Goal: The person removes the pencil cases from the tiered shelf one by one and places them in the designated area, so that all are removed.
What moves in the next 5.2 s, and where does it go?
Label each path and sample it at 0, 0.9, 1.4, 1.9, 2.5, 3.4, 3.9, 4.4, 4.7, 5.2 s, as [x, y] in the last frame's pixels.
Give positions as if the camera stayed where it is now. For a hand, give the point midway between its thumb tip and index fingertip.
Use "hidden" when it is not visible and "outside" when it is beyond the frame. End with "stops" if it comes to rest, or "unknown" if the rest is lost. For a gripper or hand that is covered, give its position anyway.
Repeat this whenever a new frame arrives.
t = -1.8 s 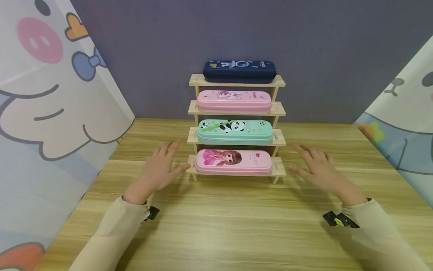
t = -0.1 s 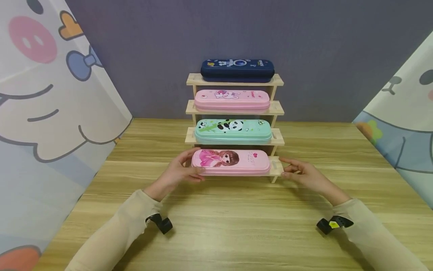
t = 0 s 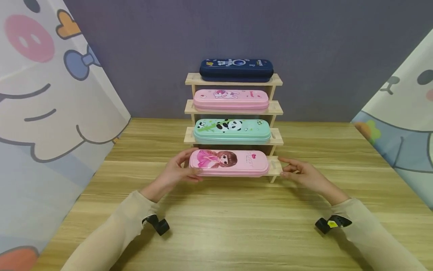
pink pencil case with girl picture: [229, 163] [214, 147] [195, 131] [173, 118] [151, 110] [133, 119] [128, 126] [129, 130] stops
left hand: [197, 161] [175, 149] [156, 138] [137, 130] [119, 125] [110, 130] [108, 137] [109, 141] stops

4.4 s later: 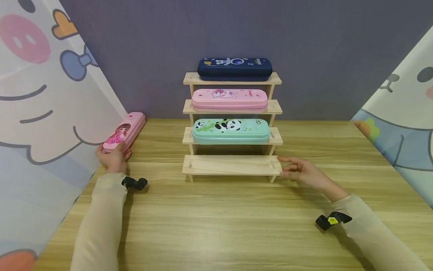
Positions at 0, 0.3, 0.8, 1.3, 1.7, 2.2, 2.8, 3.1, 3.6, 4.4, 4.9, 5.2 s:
mint green panda pencil case: [231, 130] [231, 130] [231, 130] [231, 130] [231, 130] [231, 130] [231, 130] [231, 130] [233, 133] [234, 132] [229, 129] [220, 125]
left hand: [106, 142] [107, 142] [105, 144] [97, 139] [108, 128] [143, 120] [183, 124] [194, 124] [201, 125] [202, 128] [195, 127] [186, 125]

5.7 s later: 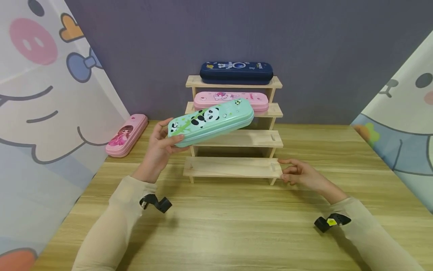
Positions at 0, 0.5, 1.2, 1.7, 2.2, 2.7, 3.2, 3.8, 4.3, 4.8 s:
mint green panda pencil case: [211, 122] [196, 114] [170, 103] [160, 104] [155, 109] [154, 119] [151, 130] [146, 136] stops
left hand: [174, 128] [160, 127] [142, 122] [135, 123] [133, 128] [136, 136] [137, 141] [132, 146] stops

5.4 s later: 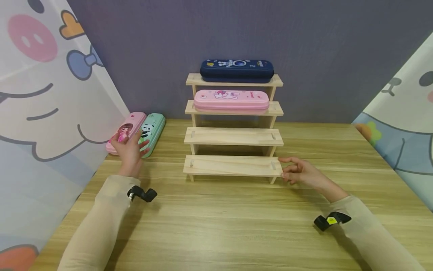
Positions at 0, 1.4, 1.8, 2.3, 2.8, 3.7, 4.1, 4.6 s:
pink bunny pencil case: [232, 99] [232, 99] [232, 100] [233, 105] [233, 105] [221, 104] [210, 107] [184, 109]
left hand: [124, 130] [191, 97] [197, 94] [202, 98] [203, 100] [189, 107] [179, 114] [154, 122]

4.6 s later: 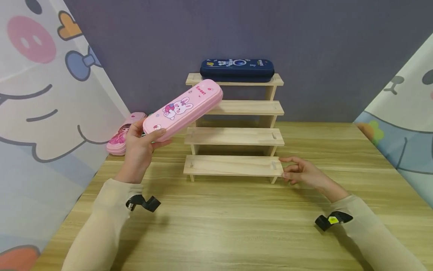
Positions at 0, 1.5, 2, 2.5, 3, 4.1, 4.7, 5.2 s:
pink bunny pencil case: [183, 110] [164, 133] [165, 136] [165, 135] [167, 134] [177, 130] [177, 130] hidden
left hand: [154, 123] [148, 145] [153, 152] [153, 151] [153, 150] [149, 98] [188, 68] [205, 65]

